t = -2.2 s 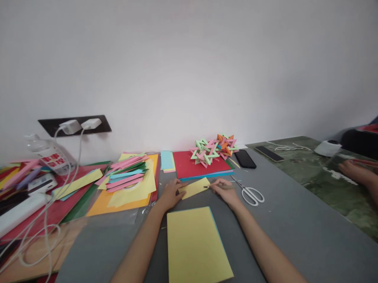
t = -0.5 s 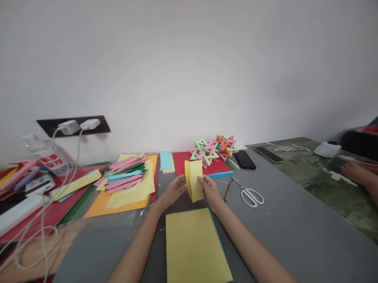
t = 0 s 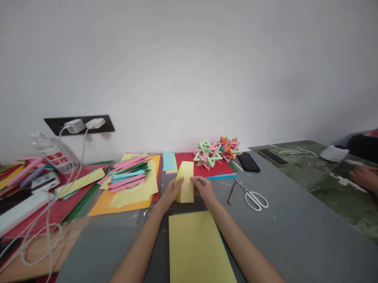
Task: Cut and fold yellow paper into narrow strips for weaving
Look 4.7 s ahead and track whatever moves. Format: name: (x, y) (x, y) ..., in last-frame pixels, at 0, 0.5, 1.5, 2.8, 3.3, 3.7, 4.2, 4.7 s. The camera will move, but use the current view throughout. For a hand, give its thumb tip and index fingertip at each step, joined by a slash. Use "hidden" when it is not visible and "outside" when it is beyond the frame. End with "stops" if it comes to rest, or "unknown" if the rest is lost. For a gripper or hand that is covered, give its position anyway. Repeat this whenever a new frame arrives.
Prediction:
creased yellow paper: (185, 182) (180, 191) (193, 179) (187, 195) (186, 194) (188, 192) stops
left hand: (184, 179)/(188, 177) (175, 175)/(186, 181) (173, 173)/(177, 171) (176, 177)/(176, 183) (173, 180)/(172, 173) (174, 180)/(176, 171) (180, 184)/(189, 179) (182, 184)/(188, 179)
right hand: (193, 178)/(192, 182) (191, 185)/(189, 181) (210, 180)/(206, 177) (201, 178)/(198, 180) (194, 179)/(195, 176) (198, 178)/(196, 176) stops

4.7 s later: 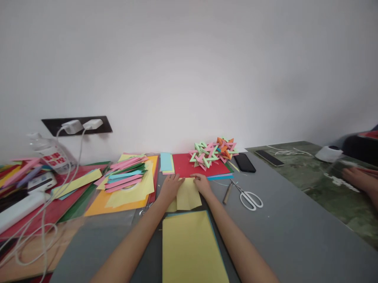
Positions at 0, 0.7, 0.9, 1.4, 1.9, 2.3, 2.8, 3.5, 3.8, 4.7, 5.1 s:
narrow yellow paper strip: hidden hidden hidden hidden hidden hidden hidden hidden (194, 193) (203, 188) (210, 182)
left hand: (178, 184)/(184, 180) (178, 185)/(185, 180) (179, 185)/(184, 180) (178, 185)/(184, 180) (185, 189)/(185, 179) (185, 190)/(185, 179) unknown
right hand: (196, 181)/(190, 176) (194, 178)/(192, 173) (194, 178)/(191, 174) (193, 177)/(194, 173) (194, 184)/(193, 178) (195, 185)/(193, 180) (197, 192)/(196, 184) (197, 195)/(198, 189) (197, 196)/(198, 190) (205, 194)/(207, 187) (194, 187)/(194, 191)

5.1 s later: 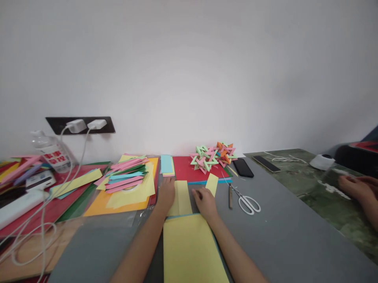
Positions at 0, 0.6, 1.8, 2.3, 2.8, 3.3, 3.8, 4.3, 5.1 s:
creased yellow paper: (182, 198) (182, 200) (181, 197) (183, 190) (182, 192) (180, 186) (180, 186) (178, 181) (179, 179)
right hand: (195, 190)/(195, 194) (186, 182)/(185, 183) (185, 177)/(183, 178) (186, 174)/(184, 179) (187, 174)/(185, 181) (185, 176)/(188, 185) (185, 176)/(189, 185) (184, 177)/(184, 183) (186, 177)/(185, 182)

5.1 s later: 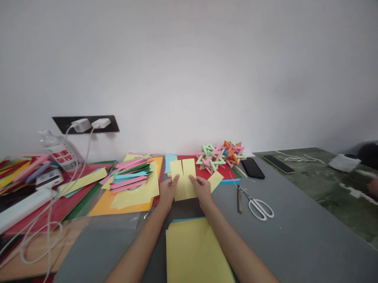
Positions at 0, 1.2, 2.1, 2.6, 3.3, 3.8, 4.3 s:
creased yellow paper: (184, 179) (184, 173) (187, 180) (216, 180) (208, 185) (206, 185) (195, 180)
narrow yellow paper strip: (215, 181) (215, 181) (215, 181) (215, 181) (201, 181) (198, 183) (191, 173)
left hand: (179, 177)/(181, 184) (185, 179)/(185, 186) (186, 182)/(192, 190) (185, 181)/(191, 189) (191, 190)/(193, 188) (199, 208)/(192, 179) unknown
right hand: (191, 178)/(190, 183) (192, 176)/(190, 181) (191, 179)/(194, 188) (216, 179)/(215, 188) (211, 184)/(211, 183) (214, 181)/(224, 177) (206, 181)/(207, 178)

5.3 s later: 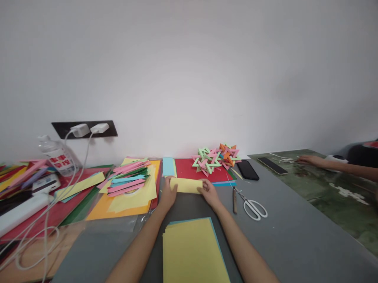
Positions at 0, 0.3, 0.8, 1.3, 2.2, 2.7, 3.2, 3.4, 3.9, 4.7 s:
yellow paper sheet: (192, 252) (192, 252) (191, 258) (191, 257) (190, 259) (190, 260) (189, 224) (192, 193) (184, 184) (180, 185)
left hand: (177, 185)/(176, 179) (173, 181)/(168, 174) (171, 181)/(173, 179) (170, 180)/(174, 179) (168, 180)/(174, 179) (169, 180)/(175, 180) (164, 175)/(180, 183) (173, 179)/(187, 186) (182, 186)/(181, 180) (176, 180)/(180, 176)
right hand: (199, 188)/(198, 183) (192, 196)/(194, 196) (184, 257)/(179, 229) (182, 251)/(180, 230) (177, 264)/(174, 231) (177, 261)/(171, 232) (193, 190)/(193, 183) (204, 176)/(206, 174) (196, 185)/(193, 180) (193, 184)/(189, 174)

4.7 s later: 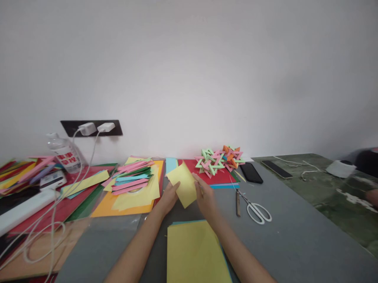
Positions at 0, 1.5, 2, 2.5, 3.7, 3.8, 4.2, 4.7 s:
yellow paper sheet: (184, 185) (191, 193) (187, 194) (191, 184) (179, 178) (179, 178) (181, 180) (176, 183)
left hand: (180, 179)/(183, 175) (190, 186)/(190, 194) (185, 183)/(189, 181) (180, 180)/(182, 175) (186, 185)/(187, 173) (187, 188)/(189, 175) (183, 180)/(186, 173) (164, 174)/(180, 172)
right hand: (197, 184)/(192, 174) (200, 181)/(196, 182) (185, 192)/(194, 174) (200, 184)/(196, 184) (186, 190)/(180, 180) (185, 191)/(179, 183) (183, 191)/(182, 194) (181, 197)/(175, 196)

